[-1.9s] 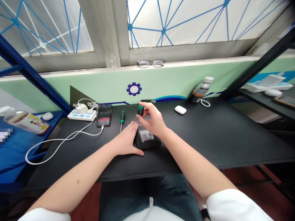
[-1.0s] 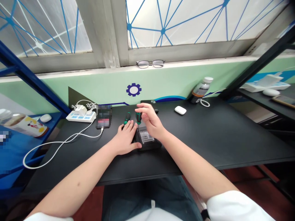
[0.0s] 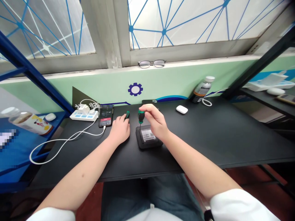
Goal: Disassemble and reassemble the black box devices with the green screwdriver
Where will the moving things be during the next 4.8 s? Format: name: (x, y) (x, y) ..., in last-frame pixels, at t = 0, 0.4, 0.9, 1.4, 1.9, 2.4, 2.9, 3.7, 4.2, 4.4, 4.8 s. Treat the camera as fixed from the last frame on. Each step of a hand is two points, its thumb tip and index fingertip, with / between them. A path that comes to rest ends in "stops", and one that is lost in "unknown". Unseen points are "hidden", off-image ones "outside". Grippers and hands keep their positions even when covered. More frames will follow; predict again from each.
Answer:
green and black screwdriver: (141, 120) (139, 117) (142, 116) (140, 119) (143, 116) (143, 115) (146, 115) (152, 116) (147, 121) (145, 123) (147, 125)
left hand: (127, 124)/(129, 121) (134, 129)/(139, 130) (128, 127)/(131, 124) (132, 125)/(130, 122) (140, 134)/(139, 125) (138, 133)/(140, 129) (137, 131)/(140, 129) (130, 125)/(133, 124) (145, 146)/(145, 129) (146, 145)/(147, 128) (147, 145)/(146, 128)
right hand: (146, 111)/(140, 111) (137, 114)/(133, 112) (136, 118)/(142, 111) (147, 111)/(138, 110) (145, 113)/(141, 107) (142, 115)/(142, 108) (146, 112)/(147, 105) (150, 110)/(153, 105) (144, 120)/(145, 114) (142, 122)/(143, 116) (140, 123)/(145, 120)

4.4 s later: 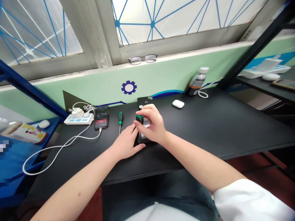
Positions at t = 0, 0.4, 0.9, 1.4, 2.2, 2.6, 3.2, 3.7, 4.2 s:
right hand: (136, 121)/(136, 116) (134, 123)/(138, 119) (137, 124)/(132, 122) (135, 123)/(136, 117) (143, 116)/(137, 116) (141, 119)/(138, 115) (135, 129)/(139, 121) (145, 119)/(133, 121) (138, 125)/(135, 117)

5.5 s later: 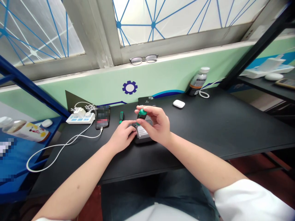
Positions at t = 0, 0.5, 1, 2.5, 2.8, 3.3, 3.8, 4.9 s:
green and black screwdriver: (141, 118) (152, 104) (153, 109) (151, 115) (153, 113) (150, 116) stops
left hand: (134, 132)/(136, 133) (126, 122)/(129, 122) (126, 121)/(129, 121) (144, 145)/(146, 130) (144, 146)/(144, 130) (142, 149)/(142, 133) (142, 149)/(144, 132) (132, 131)/(133, 131)
right hand: (138, 121)/(142, 110) (149, 106)/(153, 96) (150, 111)/(154, 101) (154, 109)/(151, 108) (151, 109)/(151, 103) (155, 108)/(149, 109) (153, 111)/(145, 108) (154, 110)/(147, 110)

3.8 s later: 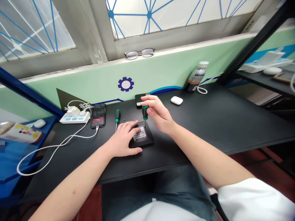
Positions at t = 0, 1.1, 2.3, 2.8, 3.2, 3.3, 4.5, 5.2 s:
green and black screwdriver: (145, 115) (143, 116) (145, 115) (144, 114) (146, 114) (147, 113) (147, 111) (148, 109)
left hand: (139, 148)/(141, 131) (128, 130)/(129, 130) (138, 143)/(136, 125) (139, 149)/(139, 127) (139, 149)/(139, 127) (139, 149)/(140, 127) (139, 149)/(139, 127) (139, 148)/(144, 128)
right hand: (148, 109)/(141, 105) (150, 108)/(143, 108) (146, 112)/(143, 104) (145, 112)/(142, 106) (146, 110)/(147, 103) (147, 109)/(149, 102) (145, 109)/(148, 99) (149, 106)/(157, 94)

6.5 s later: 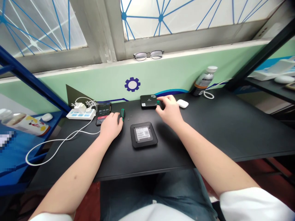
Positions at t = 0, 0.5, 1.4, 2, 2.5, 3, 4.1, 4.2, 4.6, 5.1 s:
green and black screwdriver: (161, 106) (159, 112) (166, 117) stops
green and black screwdriver: (122, 116) (116, 116) (112, 116) (113, 115) (111, 116) (111, 116) (116, 117) (115, 117) (114, 117) (109, 117)
left hand: (121, 118)/(120, 115) (119, 110)/(120, 115) (125, 114)/(119, 114) (124, 114)/(119, 112) (124, 114)/(118, 114) (121, 114)/(117, 114) (126, 116)/(121, 115) (125, 115)/(120, 116) (126, 116)/(121, 116) (121, 114)/(117, 115)
right hand: (158, 106)/(155, 101) (151, 114)/(150, 111) (147, 145)/(136, 125) (146, 145)/(136, 125) (147, 146)/(136, 125) (146, 148)/(135, 125) (148, 142)/(134, 126) (148, 142)/(134, 126) (148, 142)/(134, 126) (149, 140)/(134, 123)

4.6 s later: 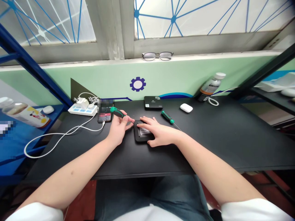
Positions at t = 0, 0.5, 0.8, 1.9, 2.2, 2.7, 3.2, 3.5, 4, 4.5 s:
green and black screwdriver: (122, 115) (117, 115) (118, 116) (118, 115) (118, 116) (120, 118) (120, 118) (121, 118) (120, 118) (127, 123)
left hand: (130, 115)/(124, 115) (125, 113)/(120, 114) (124, 113)/(121, 115) (122, 110)/(121, 114) (123, 110)/(122, 115) (125, 112)/(123, 117) (126, 114)/(123, 118) (126, 113)/(124, 119) (126, 115)/(123, 119) (130, 119)/(129, 123)

